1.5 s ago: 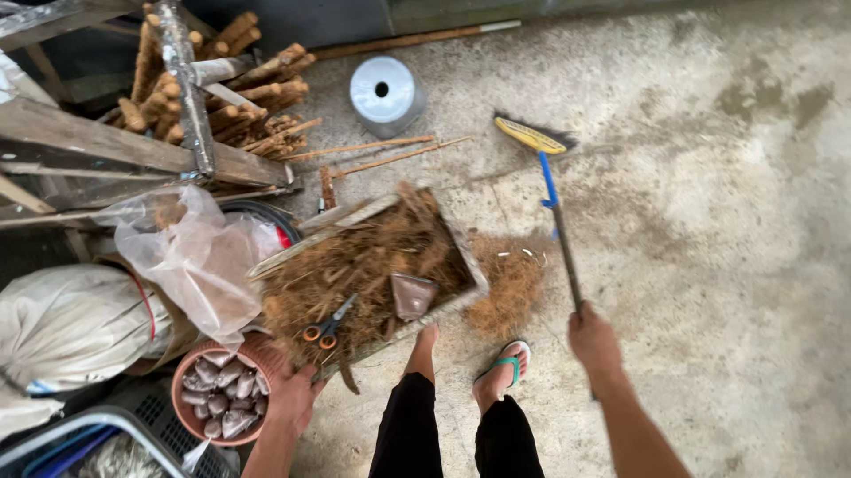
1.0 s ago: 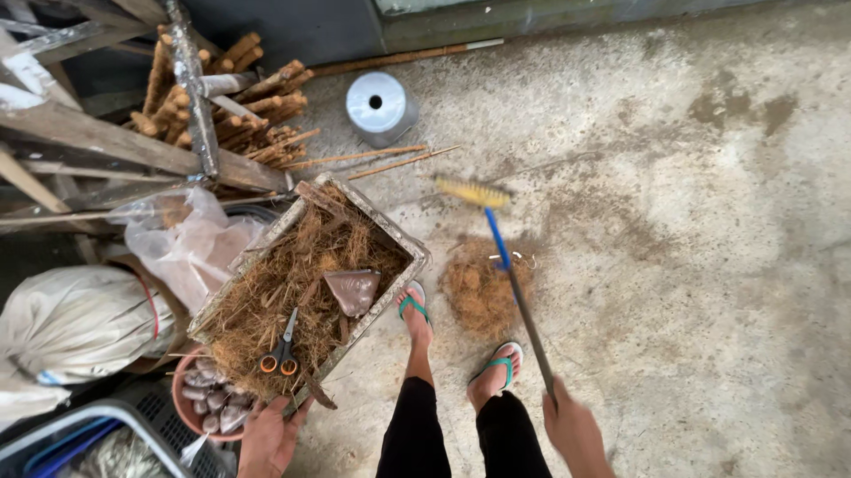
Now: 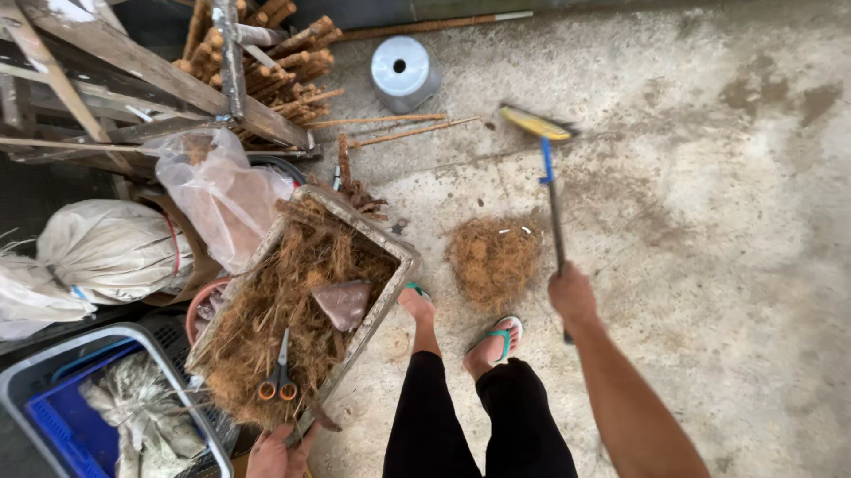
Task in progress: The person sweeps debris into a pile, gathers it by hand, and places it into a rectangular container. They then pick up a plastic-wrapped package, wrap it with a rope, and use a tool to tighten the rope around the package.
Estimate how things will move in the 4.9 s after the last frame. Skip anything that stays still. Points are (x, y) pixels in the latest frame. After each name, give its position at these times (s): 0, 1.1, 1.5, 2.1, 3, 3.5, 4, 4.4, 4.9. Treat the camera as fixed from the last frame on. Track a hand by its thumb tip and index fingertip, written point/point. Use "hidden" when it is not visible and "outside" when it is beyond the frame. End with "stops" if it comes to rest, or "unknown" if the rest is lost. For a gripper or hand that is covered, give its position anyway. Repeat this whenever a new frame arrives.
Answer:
yellow broom with blue and wooden handle: (549, 183) (524, 324) (675, 285) (670, 317) (633, 276) (552, 343) (612, 326) (554, 287) (626, 241)
white rectangular container of coconut fiber and scissors: (303, 312) (322, 279) (329, 264) (366, 275) (392, 270) (374, 295) (410, 253) (449, 220) (514, 170)
large clump of brown coconut fiber: (493, 262) (482, 279) (498, 275) stops
left hand: (288, 425)/(284, 414) (284, 384)/(285, 372) (285, 375)/(288, 360) (317, 383)/(316, 364) (345, 380)/(342, 360) (329, 409)/(325, 392) (362, 357)/(360, 344) (400, 299)/(397, 285) (455, 217)/(454, 213)
right hand: (555, 280)/(562, 280) (538, 438)/(544, 430) (637, 359)/(631, 370) (650, 417)/(643, 418) (617, 374)/(614, 376) (572, 457)/(570, 446) (581, 380)/(567, 391) (556, 388)/(553, 383) (601, 339)/(610, 339)

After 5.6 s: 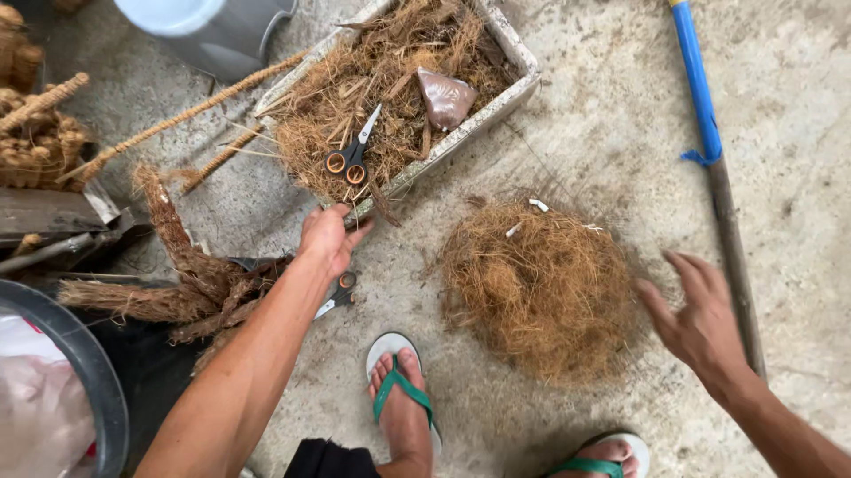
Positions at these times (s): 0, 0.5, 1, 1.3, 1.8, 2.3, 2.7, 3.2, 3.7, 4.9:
large clump of brown coconut fiber: (540, 289) (533, 293) (518, 294) (505, 279) (500, 280) (497, 282) (488, 276) (538, 214) (507, 229) (478, 55)
left hand: (347, 207)/(343, 199) (468, 287)/(457, 231) (472, 290)/(471, 259) (480, 283)/(472, 245) (478, 291)/(461, 246) (473, 283)/(482, 246) (479, 277)/(478, 234) (462, 272)/(473, 225) (439, 240)/(490, 231) (459, 81)/(468, 33)
right hand: (644, 292)/(670, 259) (520, 287)/(529, 267) (491, 331)/(489, 268) (496, 312)/(489, 266) (486, 305)/(500, 246) (476, 325)/(476, 237) (472, 313)/(476, 241) (504, 233)/(552, 186) (489, 234)/(527, 206) (495, 220)/(515, 186)

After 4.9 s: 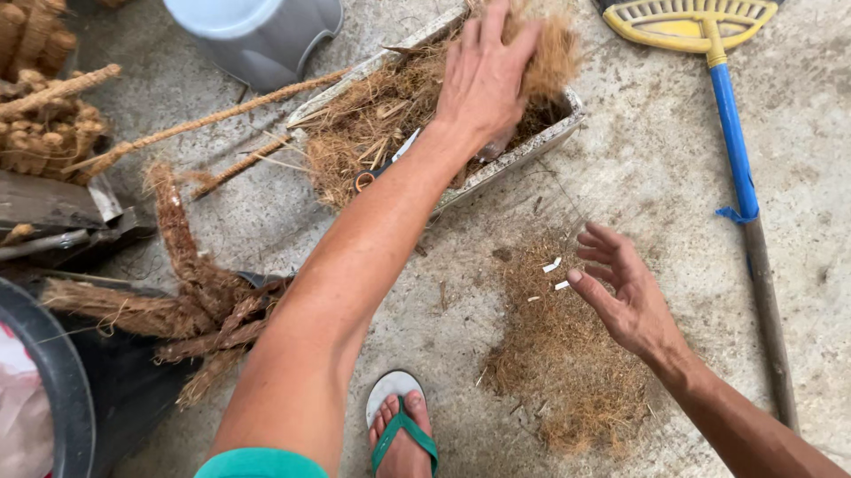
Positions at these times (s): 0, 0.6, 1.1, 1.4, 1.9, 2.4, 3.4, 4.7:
large clump of brown coconut fiber: (539, 60) (521, 88) (529, 102) (529, 102) (529, 102) (529, 102) (529, 102) (504, 77)
small wad of coconut fiber and dust: (565, 352) (565, 352) (588, 383) (572, 379) (567, 390) (589, 378) (537, 363) (597, 297)
left hand: (518, 92)/(535, 30) (523, 118)/(534, 65) (553, 142)/(538, 55) (539, 186)/(493, 108) (491, 342)/(472, 295) (578, 373)/(570, 322) (512, 376)/(511, 320) (520, 129)/(531, 100)
right hand: (574, 275)/(590, 226) (588, 253)/(591, 233) (513, 351)/(504, 293) (523, 337)/(513, 283) (554, 383)/(549, 335) (624, 378)/(649, 349) (525, 449)/(514, 370) (594, 289)/(593, 270)

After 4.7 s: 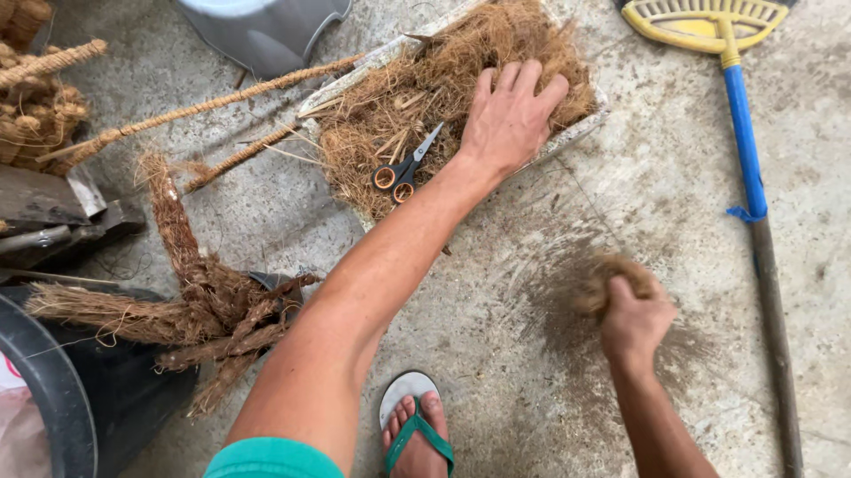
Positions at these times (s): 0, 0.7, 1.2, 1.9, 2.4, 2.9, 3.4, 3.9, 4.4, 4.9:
large clump of brown coconut fiber: (525, 53) (475, 58) (510, 68) (543, 88) (551, 92) (545, 91) (507, 73) (501, 68) (525, 69) (531, 70)
small wad of coconut fiber and dust: (612, 285) (553, 77) hidden hidden hidden hidden hidden hidden hidden hidden
left hand: (542, 111)/(557, 78) (467, 101)/(448, 68) (504, 104)/(487, 64) (557, 119)/(548, 75) (553, 122)/(549, 72) (542, 123)/(543, 79) (489, 106)/(490, 60) (476, 100)/(466, 53) (549, 129)/(542, 78) (548, 137)/(542, 83)
right hand: (614, 278)/(612, 258) (562, 44)/(570, 37) (529, 121)/(527, 105) (532, 289)/(556, 247) (566, 319)/(615, 297) (525, 333)/(515, 298) (579, 326)/(568, 306) (612, 99)/(611, 84) (600, 279)/(631, 259) (564, 377)/(537, 354)

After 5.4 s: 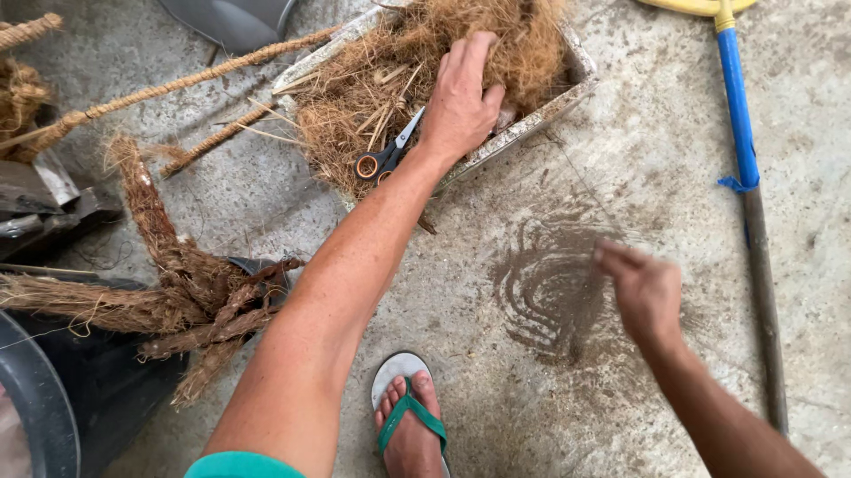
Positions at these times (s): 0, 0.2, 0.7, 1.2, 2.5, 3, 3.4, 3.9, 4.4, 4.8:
white rectangular container of coconut fiber and scissors: (431, 96) (431, 96) (431, 96) (431, 96) (431, 96) (431, 96) (431, 96) (434, 71) (429, 76) (533, 168)
large clump of brown coconut fiber: (505, 42) (500, 48) (514, 53) (530, 64) (485, 27) stops
left hand: (495, 88)/(495, 45) (483, 83)/(482, 38) (528, 114)/(514, 66) (538, 116)/(530, 47) (516, 125)/(506, 53) (504, 126)/(498, 66) (460, 177)/(434, 117) (331, 167)/(309, 168) (347, 199)/(340, 199) (415, 278)/(408, 263)
right hand: (606, 256)/(597, 252) (606, 134)/(606, 119) (618, 184)/(624, 170) (546, 359)/(520, 329) (510, 58)/(527, 5) (502, 58)/(503, 35) (555, 119)/(586, 71) (555, 217)/(551, 213) (574, 228)/(566, 225) (648, 221)/(629, 233)

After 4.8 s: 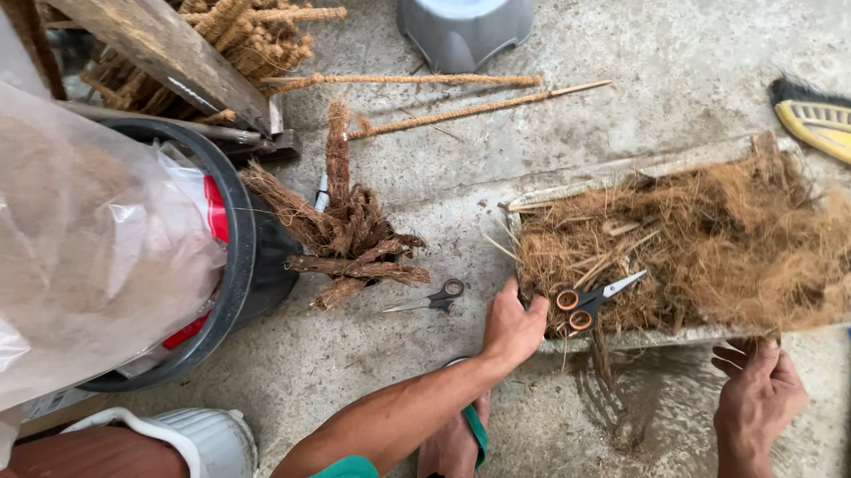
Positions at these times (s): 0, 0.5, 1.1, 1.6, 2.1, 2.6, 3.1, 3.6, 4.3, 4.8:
yellow broom with blue and wooden handle: (818, 123) (818, 123) outside outside outside outside outside outside outside outside
white rectangular container of coconut fiber and scissors: (678, 250) (613, 211) (538, 170) (533, 178) (550, 169) (559, 165) stops
left hand: (538, 297)/(529, 285) (522, 298)/(482, 282) (504, 276)/(471, 273) (510, 277)/(474, 275) (518, 287)/(494, 284) (548, 339)/(530, 324) (611, 361)/(603, 311) (607, 353)/(618, 305) (597, 363)/(611, 320) (581, 358)/(590, 316)
right hand: (766, 341)/(739, 347) (746, 342)/(720, 335) outside outside (566, 391)/(547, 359) (466, 398)/(449, 380) (618, 462)/(599, 442) outside outside outside

